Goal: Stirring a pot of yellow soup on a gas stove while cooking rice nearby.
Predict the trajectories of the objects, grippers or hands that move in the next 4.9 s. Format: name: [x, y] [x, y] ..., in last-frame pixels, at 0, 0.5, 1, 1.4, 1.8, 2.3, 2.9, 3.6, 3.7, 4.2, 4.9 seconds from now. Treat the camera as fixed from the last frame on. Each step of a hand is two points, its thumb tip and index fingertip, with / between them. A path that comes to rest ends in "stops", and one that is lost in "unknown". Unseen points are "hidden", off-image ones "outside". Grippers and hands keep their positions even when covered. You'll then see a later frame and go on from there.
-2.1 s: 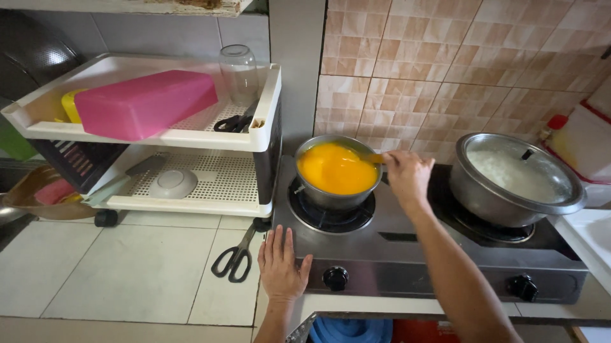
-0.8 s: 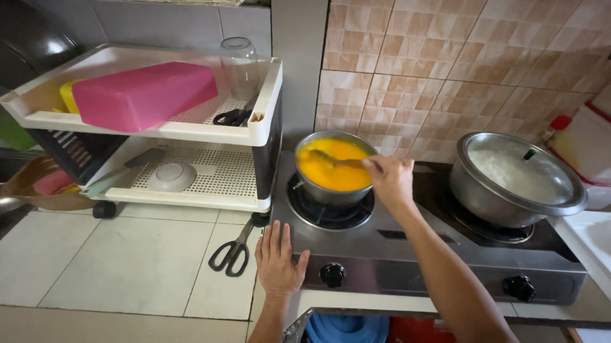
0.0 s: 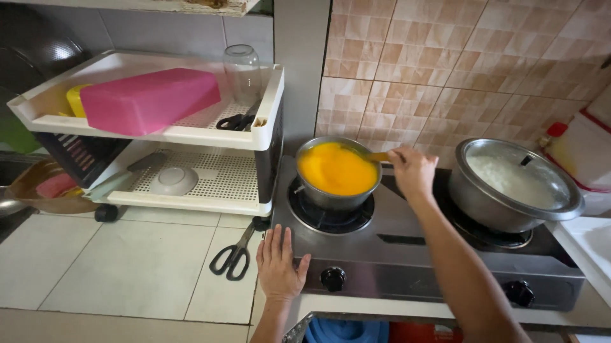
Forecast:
metal spoon: [373, 155] [354, 184] [379, 160] [346, 173] [380, 178] [362, 160] [376, 181] [379, 161] [381, 164] [382, 175] [337, 176]
right hand: [390, 153]/[392, 153] [379, 176]/[382, 174] [396, 157]/[400, 156] [370, 172]/[374, 170] [404, 170]/[408, 171] [379, 163]/[382, 162] [401, 174]/[405, 172] [388, 153]/[394, 157] [387, 156]/[395, 160] [393, 160]/[393, 163] [358, 176]/[362, 175]

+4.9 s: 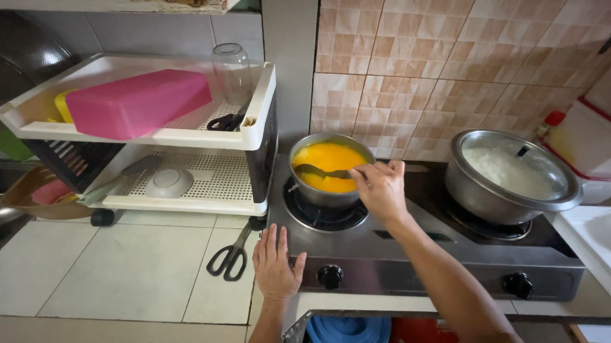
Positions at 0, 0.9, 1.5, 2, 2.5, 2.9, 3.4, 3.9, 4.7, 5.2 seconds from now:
metal spoon: [330, 173] [365, 154] [343, 167] [371, 179] [380, 159] [376, 174] [358, 187] [329, 178] [370, 159] [346, 164]
right hand: [352, 172]/[356, 172] [378, 148]/[381, 148] [356, 162]/[359, 160] [397, 169]/[401, 165] [392, 158]/[396, 158] [383, 168]/[388, 173] [366, 179]/[371, 183] [346, 176]/[349, 179] [384, 154]/[385, 155] [358, 161]/[361, 161]

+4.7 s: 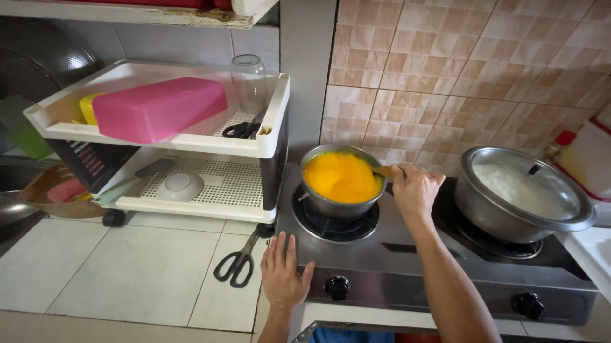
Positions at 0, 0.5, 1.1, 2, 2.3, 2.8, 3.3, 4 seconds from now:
metal spoon: [381, 171] [356, 175] [376, 195] [365, 178] [356, 193] [379, 188] [378, 170] [372, 195]
right hand: [395, 167]/[396, 168] [369, 172]/[372, 172] [403, 189]/[406, 188] [387, 182]/[389, 181] [377, 193]/[380, 193] [403, 183]/[408, 183] [391, 169]/[394, 169] [391, 182]/[396, 182]

